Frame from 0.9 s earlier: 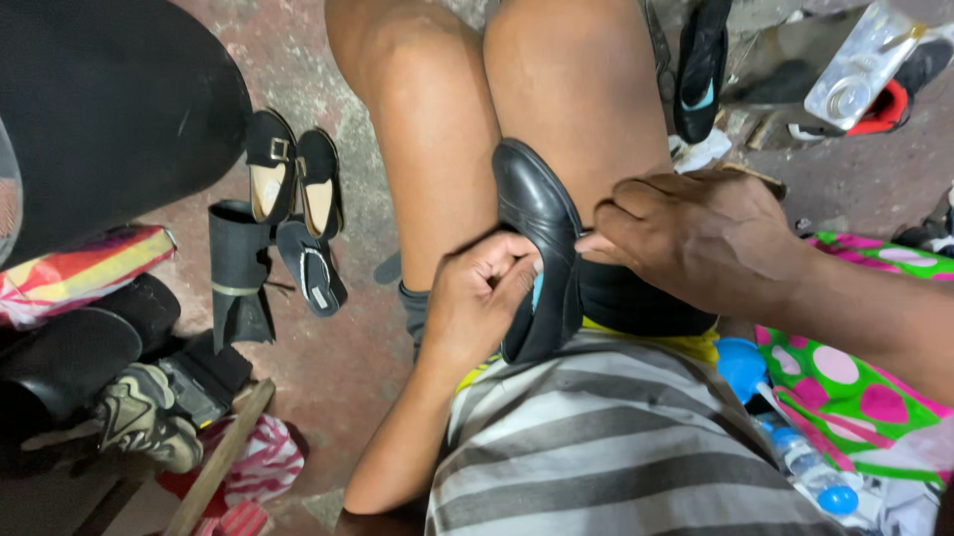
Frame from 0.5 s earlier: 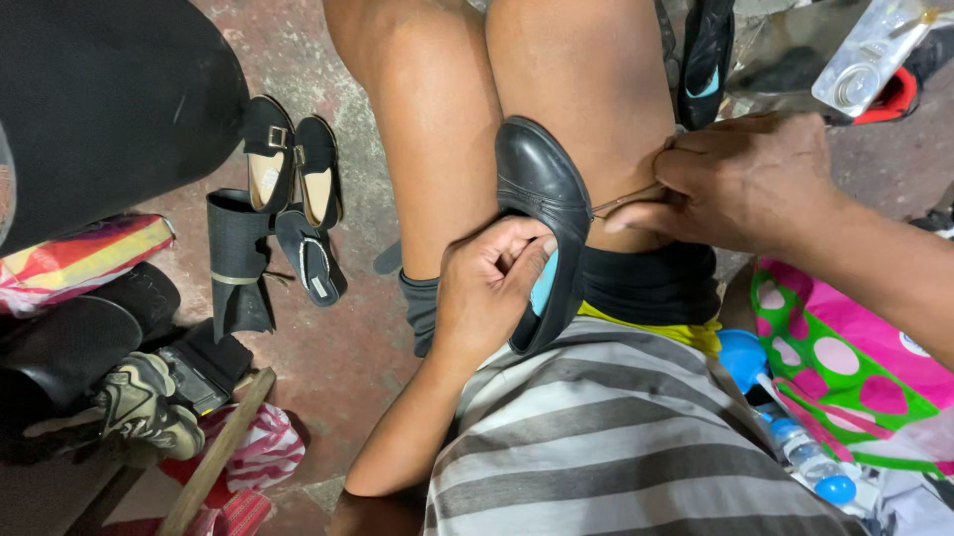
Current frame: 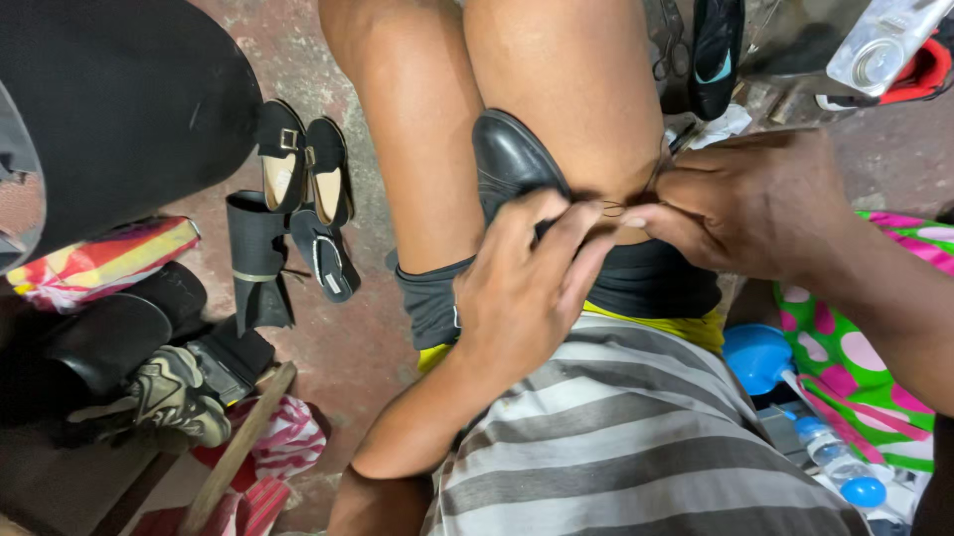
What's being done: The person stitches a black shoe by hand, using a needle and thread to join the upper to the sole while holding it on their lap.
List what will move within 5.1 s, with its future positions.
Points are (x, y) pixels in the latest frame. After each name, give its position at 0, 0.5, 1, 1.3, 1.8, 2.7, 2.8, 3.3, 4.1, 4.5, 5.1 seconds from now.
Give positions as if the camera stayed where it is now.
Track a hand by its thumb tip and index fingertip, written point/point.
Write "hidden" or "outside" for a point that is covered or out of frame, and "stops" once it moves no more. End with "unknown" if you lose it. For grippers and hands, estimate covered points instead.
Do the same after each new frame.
black leather shoe with blue insole: (525, 194) (528, 230) (513, 225) (513, 222) (521, 215) (520, 228) (521, 233) (525, 221) stops
stitching awl needle: (641, 198) (596, 259) (637, 263) hidden hidden (599, 227) (600, 232) (629, 237) (692, 176) (602, 208) (626, 181)
black stitching thread: (610, 208) (568, 265) (567, 271) (574, 215) (605, 174) (576, 198) (577, 200) (580, 179) (607, 191) (630, 149) hidden
left hand: (599, 244)/(591, 213) (516, 249)/(515, 234) (573, 277)/(553, 181) (588, 281)/(544, 175) (588, 262)/(532, 151) (411, 257)/(402, 307) (365, 257)/(357, 308) (530, 231)/(507, 252) (518, 229)/(510, 229) (531, 234)/(501, 267) (519, 240)/(483, 280)
right hand: (631, 220)/(696, 210) (595, 254)/(596, 216) (612, 283)/(604, 272) (604, 211)/(600, 177) (683, 223)/(660, 189) (533, 259)/(554, 180) (532, 268)/(551, 184) (584, 275)/(611, 149) (653, 190)/(656, 211) (555, 204)/(579, 219) (578, 166)/(608, 199)

